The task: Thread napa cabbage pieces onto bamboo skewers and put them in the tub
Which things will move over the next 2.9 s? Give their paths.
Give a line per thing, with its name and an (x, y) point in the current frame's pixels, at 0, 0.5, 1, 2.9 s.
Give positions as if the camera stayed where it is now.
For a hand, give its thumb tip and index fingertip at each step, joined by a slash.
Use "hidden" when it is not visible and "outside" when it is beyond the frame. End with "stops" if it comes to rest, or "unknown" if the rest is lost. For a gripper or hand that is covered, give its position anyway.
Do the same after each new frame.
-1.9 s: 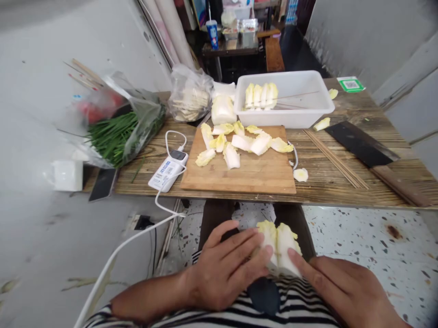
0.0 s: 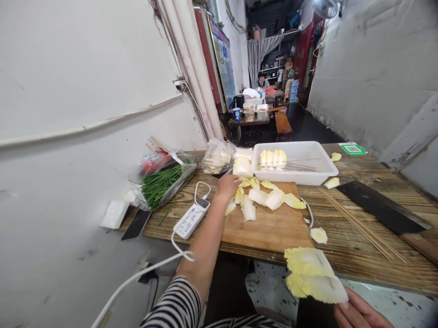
long yellow-tipped napa cabbage piece: (242, 182) (246, 186) (226, 219) (248, 235)
left hand: (241, 182)/(239, 180) (240, 182)/(241, 183) (240, 231)/(234, 216) (243, 221)/(242, 219)

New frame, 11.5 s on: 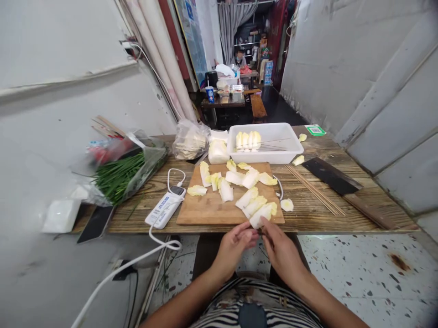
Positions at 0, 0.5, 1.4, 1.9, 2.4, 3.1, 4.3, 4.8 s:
bamboo skewer with napa cabbage pieces: (256, 207) (252, 213) (262, 213) (261, 213) (262, 212) (269, 215) (265, 211) (259, 197)
left hand: (252, 232)/(253, 225) (252, 223)/(258, 219) (261, 212)/(262, 209) (266, 216)/(261, 206) (265, 211)/(263, 206) (264, 211)/(265, 204) (260, 207)/(257, 197) (253, 195)/(256, 192)
right hand: (268, 235)/(261, 217) (268, 233)/(271, 213) (262, 226)/(263, 215) (265, 221)/(260, 216) (265, 228)/(263, 217) (277, 213)/(270, 210) (280, 217)/(280, 207) (267, 239)/(257, 237)

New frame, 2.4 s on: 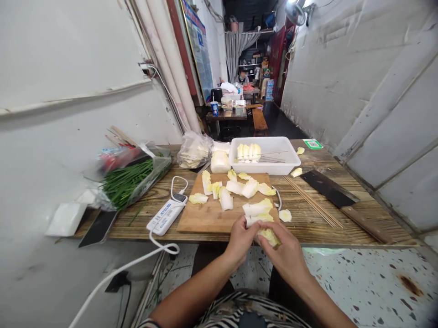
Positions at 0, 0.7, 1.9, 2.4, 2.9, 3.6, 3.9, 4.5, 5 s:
bamboo skewer with napa cabbage pieces: (260, 220) (266, 224) (263, 220) (258, 206) (254, 206) (257, 210) (257, 214) (259, 215) (257, 217)
left hand: (262, 220)/(260, 215) (261, 219)/(263, 214) (257, 215)/(256, 206) (252, 204)/(255, 202) (251, 208)/(253, 206) (256, 213)/(260, 215) (248, 209)/(253, 210) (249, 211)/(254, 212) (241, 205)/(246, 206)
right hand: (262, 237)/(261, 226) (273, 222)/(268, 219) (277, 226)/(277, 217) (264, 249)/(255, 247) (258, 246)/(251, 249) (255, 231)/(254, 245) (258, 237)/(255, 247) (257, 238)/(253, 249) (257, 241)/(253, 250)

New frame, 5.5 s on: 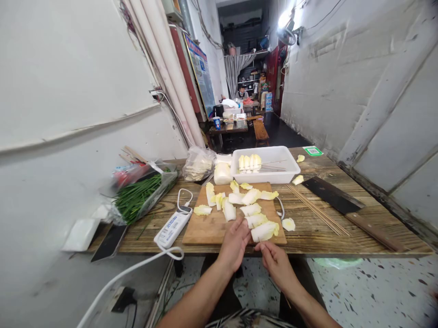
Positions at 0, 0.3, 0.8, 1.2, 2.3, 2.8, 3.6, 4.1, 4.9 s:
bamboo skewer with napa cabbage pieces: (258, 221) (255, 220) (260, 220) (255, 217) (266, 212) (255, 225) (257, 227) (255, 232) (265, 228)
left hand: (250, 221)/(251, 217) (257, 227)/(260, 229) (242, 220)/(247, 217) (247, 222)/(251, 218) (236, 223)/(242, 221) (251, 228)/(254, 228) (248, 223)/(254, 225) (240, 219)/(246, 222) (226, 222)/(229, 218)
right hand: (259, 244)/(256, 253) (251, 242)/(251, 254) (263, 247)/(258, 253) (278, 241)/(273, 251) (280, 258)/(274, 254) (262, 262)/(256, 259) (262, 255)/(257, 262) (265, 261)/(258, 262) (277, 259)/(272, 252)

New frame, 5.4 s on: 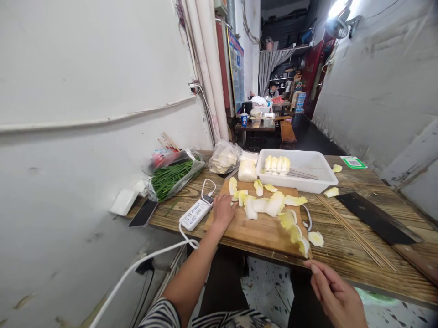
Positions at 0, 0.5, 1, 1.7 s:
broad white napa cabbage piece: (250, 209) (250, 209) (250, 209) (263, 208)
left hand: (237, 203)/(236, 198) (239, 191)/(238, 188) (237, 188)/(239, 185) (268, 206)/(265, 205)

